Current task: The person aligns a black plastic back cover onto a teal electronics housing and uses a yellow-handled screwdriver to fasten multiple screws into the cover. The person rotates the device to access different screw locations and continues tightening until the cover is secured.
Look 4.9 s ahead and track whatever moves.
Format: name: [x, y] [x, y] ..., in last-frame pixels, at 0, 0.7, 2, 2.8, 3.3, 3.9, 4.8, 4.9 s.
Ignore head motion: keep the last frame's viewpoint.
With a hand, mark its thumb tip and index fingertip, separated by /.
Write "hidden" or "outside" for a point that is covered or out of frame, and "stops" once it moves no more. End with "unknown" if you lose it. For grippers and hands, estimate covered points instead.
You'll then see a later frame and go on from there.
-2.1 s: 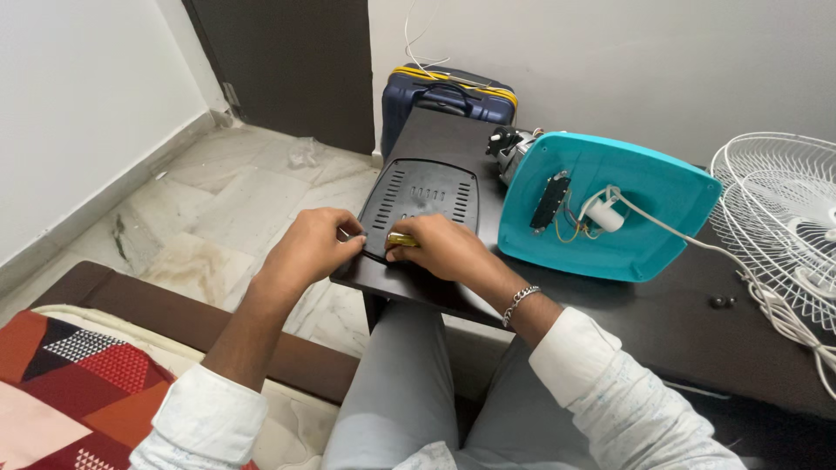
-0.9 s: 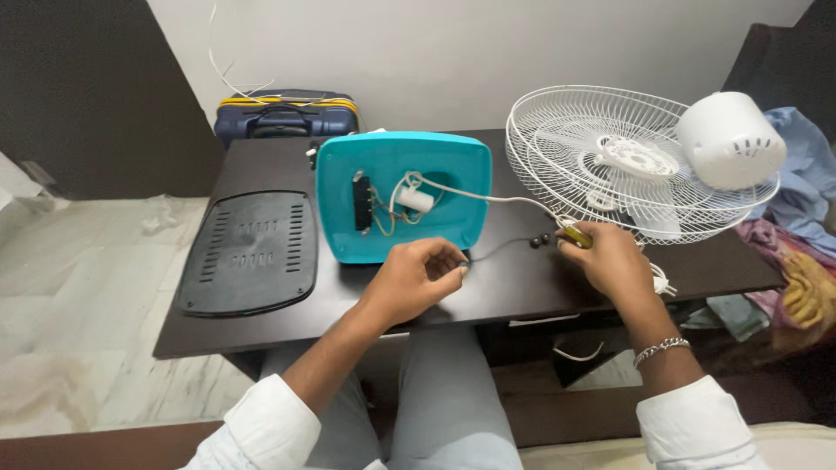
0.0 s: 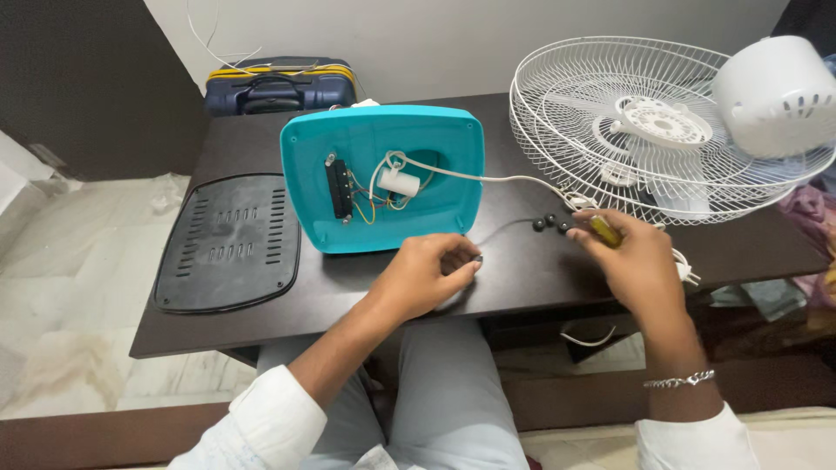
black vented plastic cover: [230, 243] [230, 243] [231, 256] [124, 174] [251, 244] [417, 208] [391, 183] [390, 185]
yellow-handled screwdriver: [602, 230] [618, 246] [264, 279] [304, 253] [386, 303] [533, 228] [512, 193] [510, 195]
small black rubber foot with screw: [477, 258] [556, 238] [545, 243] stops
left hand: [476, 264]/[475, 255] [557, 239]/[561, 234] [188, 257]/[167, 248] [15, 225]/[0, 211] [147, 201]/[129, 157] [317, 226]/[310, 188] [306, 192]/[290, 164] [305, 193]/[291, 164]
right hand: [570, 235]/[576, 218] [593, 244]/[598, 236] [276, 283]/[252, 269] [271, 255]/[272, 272] [355, 240]/[352, 223] [501, 219]/[510, 199] [482, 183]/[491, 164] [482, 183]/[489, 164]

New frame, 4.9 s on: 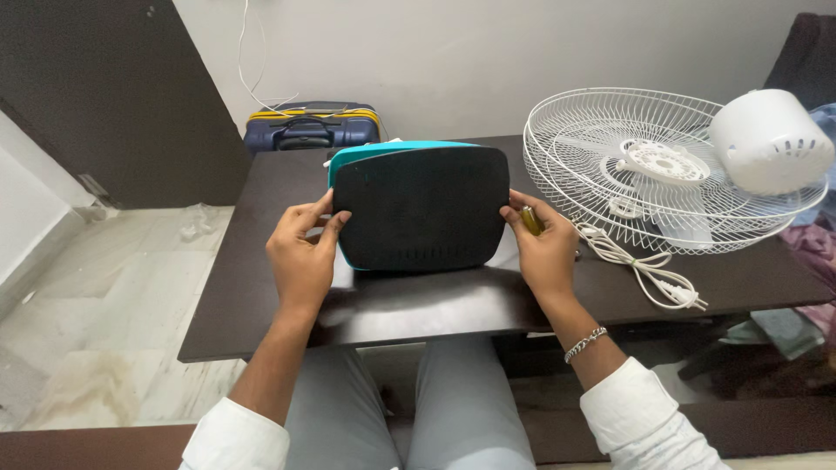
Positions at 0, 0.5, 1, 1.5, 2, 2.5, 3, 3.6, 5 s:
black vented plastic cover: [419, 209] [415, 208] [415, 211] [367, 273] [312, 327] [311, 201] [394, 244] [416, 215] [417, 205]
yellow-handled screwdriver: [529, 219] [526, 222] [523, 223] [482, 305] [490, 289] [499, 271] [512, 250] [543, 223] [532, 213]
left hand: [345, 215]/[335, 189] [339, 208]/[330, 186] [335, 210]/[328, 193] [262, 257]/[254, 251] [307, 315]/[322, 292] [220, 236]/[215, 214] [325, 227]/[305, 200] [339, 230]/[325, 201] [340, 211]/[334, 193]
right hand: [503, 209]/[509, 192] [495, 216]/[504, 194] [492, 217]/[500, 195] [449, 306]/[458, 289] [401, 322]/[408, 308] [455, 261]/[454, 236] [472, 252]/[479, 230] [504, 215]/[512, 193] [500, 197]/[507, 187]

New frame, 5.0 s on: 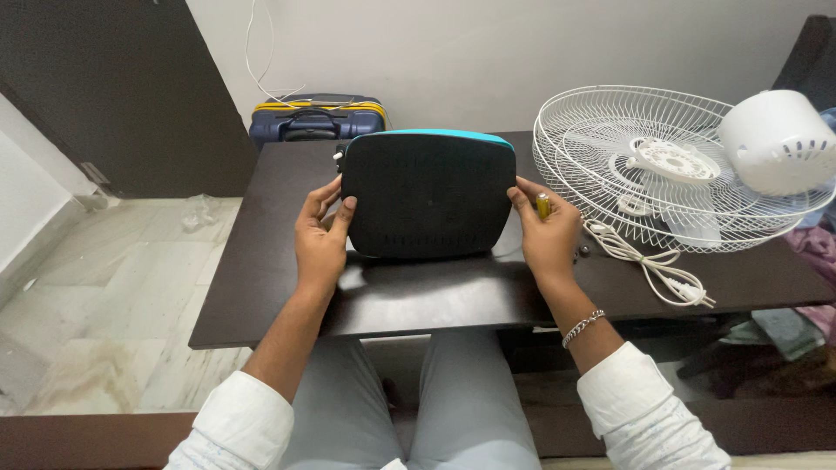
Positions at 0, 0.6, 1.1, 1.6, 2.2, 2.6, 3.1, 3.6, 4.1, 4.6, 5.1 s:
yellow-handled screwdriver: [542, 206] [543, 201] [530, 195] [511, 193] [515, 196] [516, 200] [516, 202] [539, 199] [606, 247] [599, 245] [589, 238]
small black rubber foot with screw: [575, 255] [575, 255] [575, 255] [575, 255] [575, 255] [575, 255] [575, 255] [576, 255] [576, 254] [576, 255] [562, 234]
left hand: [352, 200]/[346, 183] [362, 207]/[349, 177] [354, 199]/[340, 159] [352, 172]/[355, 173] [374, 158]/[347, 140] [409, 148]/[376, 135] [402, 150]/[375, 136] [398, 149]/[370, 137] [395, 151]/[374, 134] [393, 150]/[373, 133] [393, 150]/[367, 141]
right hand: [511, 190]/[518, 180] [515, 182]/[523, 172] [504, 176]/[513, 164] [486, 178]/[490, 162] [491, 182]/[494, 164] [492, 185]/[497, 167] [492, 189]/[499, 167] [505, 185]/[512, 172] [581, 254]/[581, 245] [575, 259]/[581, 251] [563, 247]/[563, 230]

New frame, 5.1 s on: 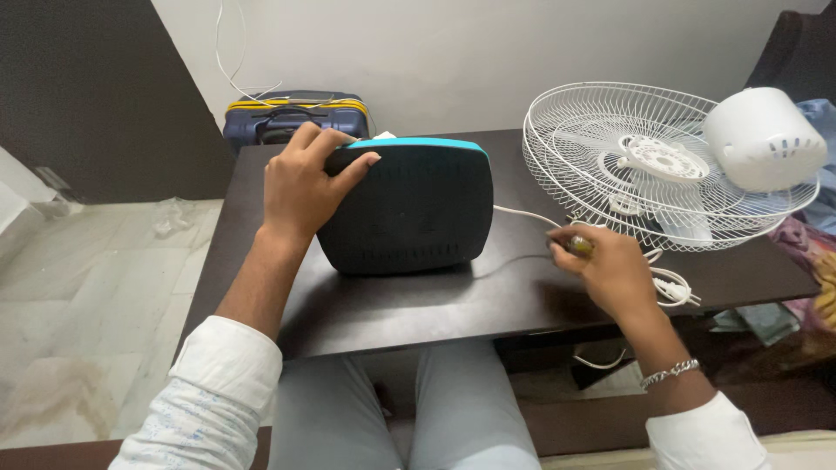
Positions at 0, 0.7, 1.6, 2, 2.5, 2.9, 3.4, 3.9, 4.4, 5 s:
yellow-handled screwdriver: [579, 244] [530, 200] [542, 192] [533, 190] [537, 185] [532, 181] [534, 181] [540, 184] [557, 214] [525, 221]
teal fan base housing: [413, 142] [421, 145] [460, 150] [458, 150] [459, 149] [461, 150] [463, 150] [355, 146] stops
small black rubber foot with screw: [551, 242] [485, 187] [497, 172] [489, 172] stops
left hand: [374, 158]/[346, 148] [413, 180]/[366, 146] [477, 188]/[429, 149] [475, 186]/[428, 149] [477, 185]/[430, 148] [475, 187]/[430, 150] [474, 184]/[433, 150] [493, 174]/[488, 157] [492, 174]/[494, 158] [489, 173]/[486, 158]
right hand: [553, 253]/[552, 235] [489, 195]/[486, 183] [499, 179]/[498, 168] [492, 179]/[490, 168] [495, 173]/[491, 164] [490, 171]/[494, 162] [492, 170]/[492, 162] [501, 169]/[500, 164] [569, 190]/[537, 198] [501, 206]/[510, 194]

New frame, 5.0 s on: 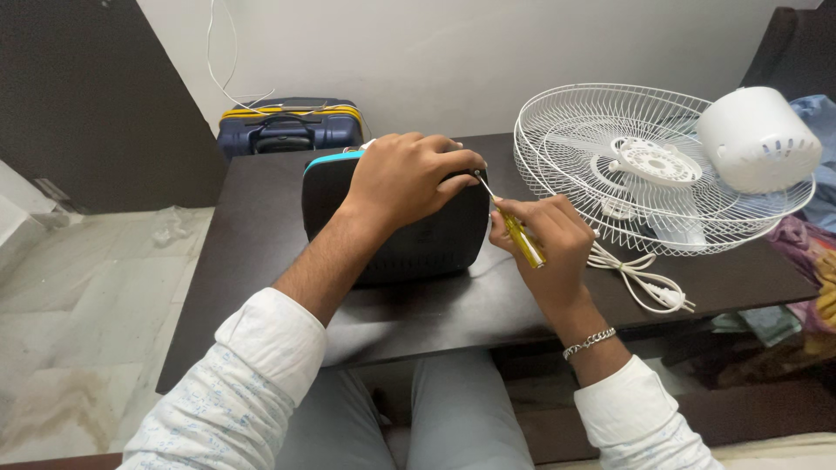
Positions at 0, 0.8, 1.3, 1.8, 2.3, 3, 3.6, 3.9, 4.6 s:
yellow-handled screwdriver: [515, 228] [504, 223] [493, 234] [486, 224] [485, 211] [487, 208] stops
right hand: [491, 213]/[498, 201] [481, 208]/[492, 196] [470, 209]/[479, 198] [453, 227]/[469, 195] [480, 251]/[460, 240] [476, 243]/[473, 234] stops

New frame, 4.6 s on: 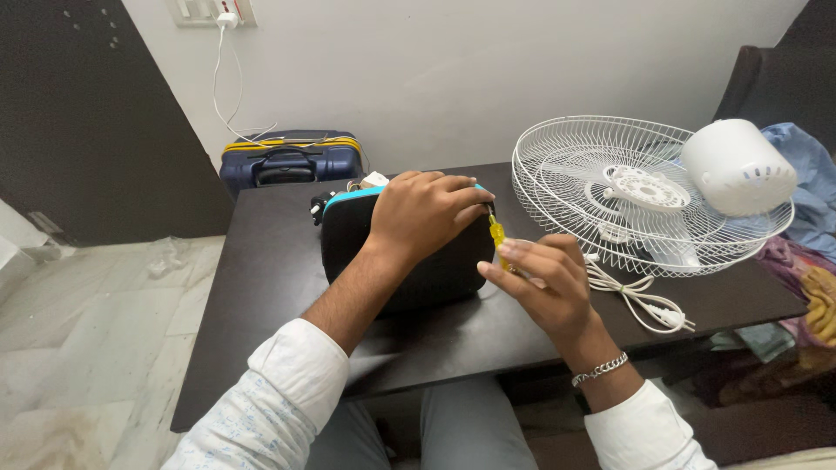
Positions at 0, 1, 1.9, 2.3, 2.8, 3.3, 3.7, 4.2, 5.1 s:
right hand: [489, 268]/[482, 266] [476, 277]/[475, 275] [495, 261]/[496, 255] [496, 255]/[491, 254] [491, 252]/[488, 250] [482, 263]/[488, 252] [465, 267]/[462, 267] [490, 266]/[483, 263] [495, 270]/[494, 261]

